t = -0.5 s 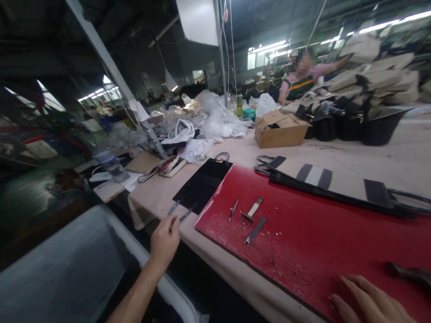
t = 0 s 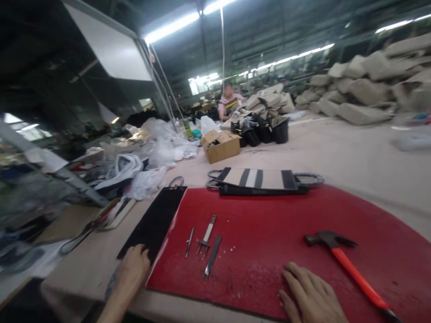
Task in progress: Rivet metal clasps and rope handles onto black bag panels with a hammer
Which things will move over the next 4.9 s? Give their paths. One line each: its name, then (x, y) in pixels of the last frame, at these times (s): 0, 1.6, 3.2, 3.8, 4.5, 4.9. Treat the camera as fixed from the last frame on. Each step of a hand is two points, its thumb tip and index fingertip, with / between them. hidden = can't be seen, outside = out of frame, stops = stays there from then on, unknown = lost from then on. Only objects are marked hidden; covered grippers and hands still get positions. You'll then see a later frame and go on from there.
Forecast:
black bag panel with striped outer side and rope handles: (258, 179) (256, 170) (305, 125) (269, 232) stops
left hand: (146, 247)/(147, 246) (257, 149)/(258, 153) (249, 152)/(249, 151) (241, 228)/(238, 220) (256, 294)/(248, 275) (242, 285)/(245, 280)

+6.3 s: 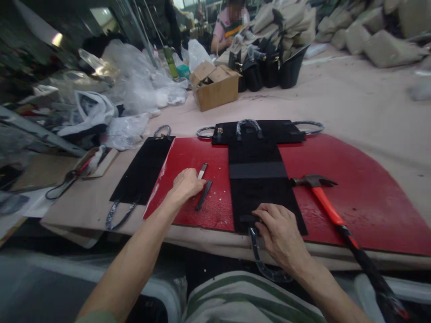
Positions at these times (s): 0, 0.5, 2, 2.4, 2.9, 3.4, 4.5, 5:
black bag panel with striped outer side and rope handles: (259, 178) (259, 178) (259, 178) (261, 178) (263, 188) (266, 187) (262, 188) (262, 189)
two-pronged metal punch: (201, 175) (201, 180) (230, 210) (228, 204) (230, 215) (223, 213) (228, 210) (228, 209)
left hand: (205, 180)/(198, 181) (209, 181)/(205, 182) (239, 215)/(241, 214) (238, 212)/(239, 210) (241, 224)/(243, 220) (238, 220)/(237, 217) (242, 218)/(241, 216) (243, 218)/(241, 216)
right hand: (261, 221)/(252, 215) (261, 222)/(253, 216) (262, 224)/(253, 218) (299, 233)/(297, 225) (272, 264)/(253, 250) (252, 249)/(241, 261) (250, 245)/(251, 260) (258, 251)/(257, 269)

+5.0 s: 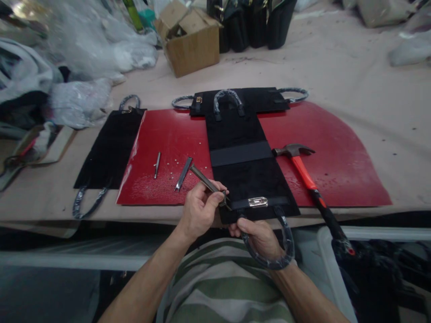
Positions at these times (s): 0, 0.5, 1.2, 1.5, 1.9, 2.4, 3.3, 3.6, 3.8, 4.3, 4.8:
black bag panel with striped outer side and rope handles: (244, 160) (245, 153) (247, 144) (247, 144) (247, 144) (247, 144) (247, 144) (247, 144) (249, 144) (248, 145) (252, 158)
claw hammer with orange and black handle: (311, 185) (311, 185) (311, 185) (311, 185) (312, 185) (385, 163) (315, 183) (320, 187) (322, 195) stops
two-pronged metal punch: (208, 183) (216, 163) (226, 174) (229, 174) (229, 170) (234, 170) (232, 173) (227, 175) (229, 189) (221, 173) (223, 187)
left hand: (224, 190)/(222, 189) (226, 177)/(228, 173) (230, 183)/(233, 179) (231, 183)/(235, 179) (234, 184)/(236, 182) (234, 184)/(236, 183) (233, 184)/(236, 182) (232, 184)/(235, 181) (233, 190)/(237, 187) (234, 180)/(236, 176) (234, 196)/(235, 194)

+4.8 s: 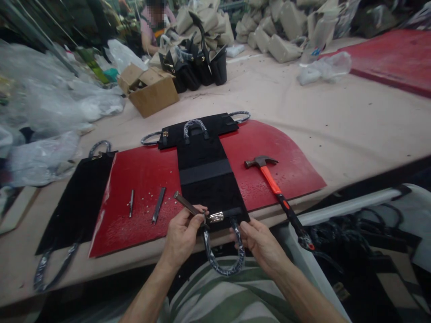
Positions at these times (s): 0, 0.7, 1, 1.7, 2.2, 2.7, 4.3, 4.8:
black bag panel with striped outer side and rope handles: (207, 177) (208, 179) (209, 177) (199, 174) (200, 174) (199, 176) (194, 172) (194, 172)
claw hammer with orange and black handle: (277, 192) (277, 192) (277, 192) (277, 192) (277, 192) (277, 192) (277, 191) (302, 161)
two-pronged metal punch: (191, 207) (209, 191) (204, 189) (199, 185) (200, 183) (203, 185) (221, 191) (224, 189)
left hand: (200, 214)/(203, 211) (223, 198)/(224, 197) (218, 195)/(219, 196) (213, 192)/(215, 191) (215, 190)/(216, 191) (217, 192)/(219, 191) (225, 199)/(227, 194) (226, 199)/(229, 197)
right hand: (240, 221)/(236, 224) (234, 217)/(230, 218) (235, 216)/(229, 217) (223, 207)/(218, 209) (225, 215)/(220, 214) (228, 213)/(227, 217) (278, 203)/(282, 198) (290, 167)/(292, 182)

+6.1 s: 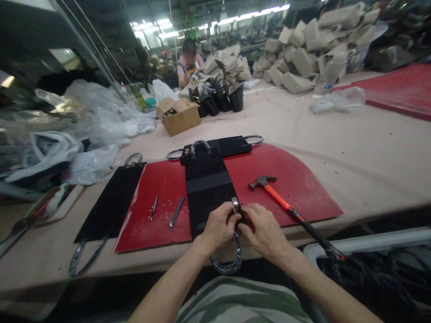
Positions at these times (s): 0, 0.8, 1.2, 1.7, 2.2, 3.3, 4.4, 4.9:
black bag panel with striped outer side and rope handles: (209, 185) (210, 186) (207, 185) (205, 187) (203, 188) (200, 185) (202, 179) (202, 179)
two-pronged metal punch: (236, 205) (162, 198) stops
left hand: (237, 214)/(240, 212) (164, 205)/(159, 212) (198, 222)/(200, 217) (196, 230)/(205, 230) (193, 237)/(203, 234) (199, 238)/(208, 230) unknown
right hand: (245, 219)/(244, 210) (241, 223)/(233, 212) (237, 218)/(228, 214) (240, 218)/(230, 221) (232, 225)/(229, 226) (227, 233)/(222, 214) unknown

